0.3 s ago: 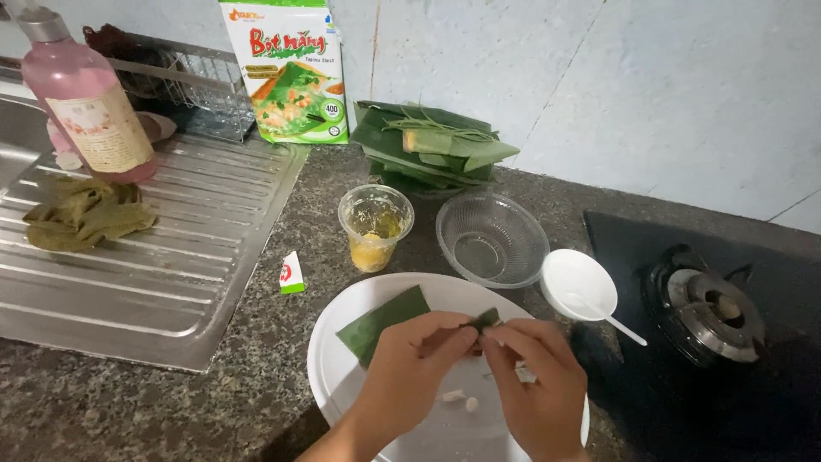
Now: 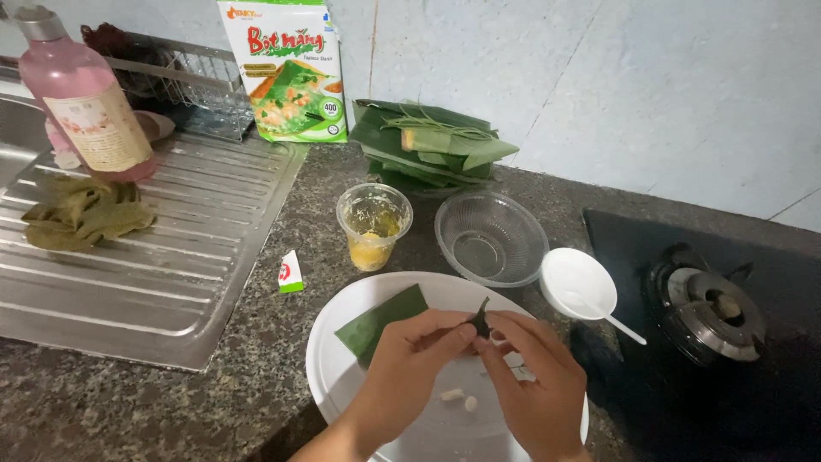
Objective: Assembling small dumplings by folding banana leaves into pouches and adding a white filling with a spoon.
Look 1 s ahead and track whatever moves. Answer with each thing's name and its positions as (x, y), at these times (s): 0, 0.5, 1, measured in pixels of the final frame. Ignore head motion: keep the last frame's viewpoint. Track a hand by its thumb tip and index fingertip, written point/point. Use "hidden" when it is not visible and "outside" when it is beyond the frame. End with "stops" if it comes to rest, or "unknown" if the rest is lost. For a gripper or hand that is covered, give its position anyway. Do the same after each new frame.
left hand: (469, 330)/(482, 328) (467, 338)/(474, 310) (466, 337)/(472, 342)
right hand: (482, 343)/(489, 317) (485, 341)/(479, 335) (485, 343)/(485, 332)

